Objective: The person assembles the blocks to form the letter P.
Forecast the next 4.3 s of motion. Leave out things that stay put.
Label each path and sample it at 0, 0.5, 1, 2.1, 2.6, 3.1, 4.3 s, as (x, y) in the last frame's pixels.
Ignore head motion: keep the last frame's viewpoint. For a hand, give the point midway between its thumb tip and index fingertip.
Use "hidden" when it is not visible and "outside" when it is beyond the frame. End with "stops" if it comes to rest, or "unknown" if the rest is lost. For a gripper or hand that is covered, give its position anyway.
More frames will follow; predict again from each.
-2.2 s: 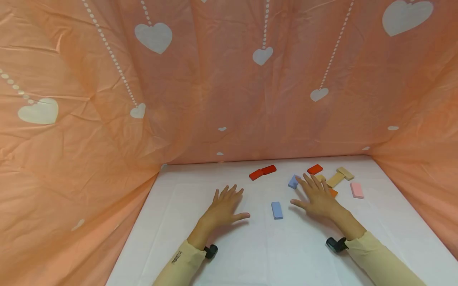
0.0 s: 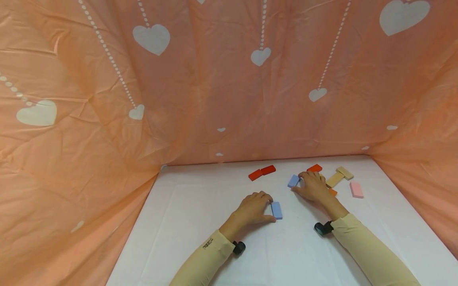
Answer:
light blue block: (277, 210) (273, 211) (264, 210) (261, 215) (261, 217) (262, 220) (264, 225)
light blue block: (293, 181) (292, 183) (287, 192) (271, 221) (267, 235) (266, 242) (266, 246)
left hand: (271, 212) (267, 212) (259, 212) (255, 217) (255, 219) (256, 222) (258, 225)
right hand: (293, 183) (292, 185) (287, 193) (271, 222) (267, 236) (265, 244) (266, 250)

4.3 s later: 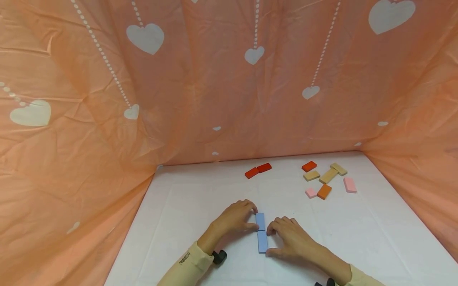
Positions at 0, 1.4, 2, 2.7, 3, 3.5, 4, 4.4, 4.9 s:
red block: (251, 172) (251, 172) (251, 172) (251, 172) (251, 172) (251, 172) (250, 173) (250, 176) (252, 185)
left hand: (255, 222) (257, 227) (258, 232) stops
right hand: (263, 246) (267, 208) (266, 182) (253, 177) (252, 176) (250, 175) (249, 175) (250, 178) (252, 186)

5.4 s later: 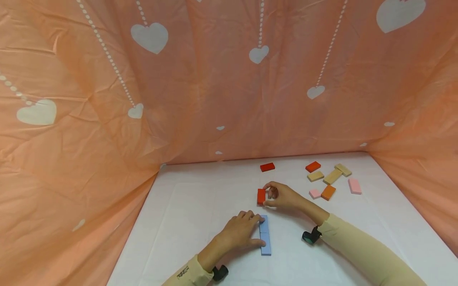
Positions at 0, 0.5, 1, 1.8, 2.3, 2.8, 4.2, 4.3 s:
red block: (261, 196) (262, 205) stops
right hand: (261, 198) (262, 206) (262, 208) (263, 204) (266, 177) (267, 170) stops

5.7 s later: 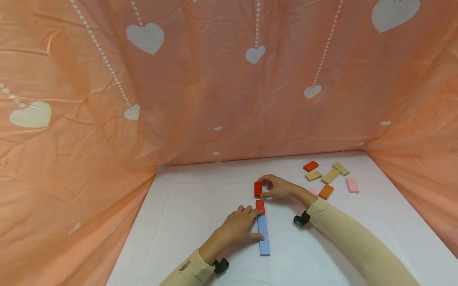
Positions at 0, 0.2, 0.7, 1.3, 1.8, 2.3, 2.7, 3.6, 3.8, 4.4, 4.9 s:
left hand: (260, 227) (260, 227) (260, 227) (259, 221) (259, 214) stops
right hand: (257, 190) (257, 192) (258, 194) (257, 194) (258, 190) (265, 187) (281, 185) (322, 177) (327, 176) stops

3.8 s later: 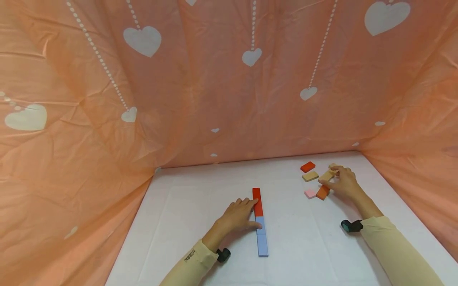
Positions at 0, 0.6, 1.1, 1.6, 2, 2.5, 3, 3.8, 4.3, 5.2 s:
long tan wooden block: (326, 176) (327, 175) (327, 174) (327, 174) (325, 173) (311, 170) (289, 172) (265, 175) (258, 176) (256, 178)
right hand: (324, 176) (325, 175) (324, 175) (324, 175) (322, 174) (309, 171) (287, 173) (262, 175) (255, 177) (252, 179)

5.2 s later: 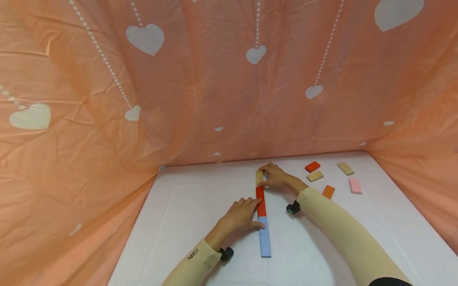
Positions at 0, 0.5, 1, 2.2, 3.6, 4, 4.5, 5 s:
orange-red block: (313, 166) (313, 166) (313, 166) (313, 166) (312, 167) (310, 167) (304, 168) (288, 169)
right hand: (255, 179) (254, 178) (255, 177) (296, 166) (311, 166) (310, 167) (302, 168) (286, 170)

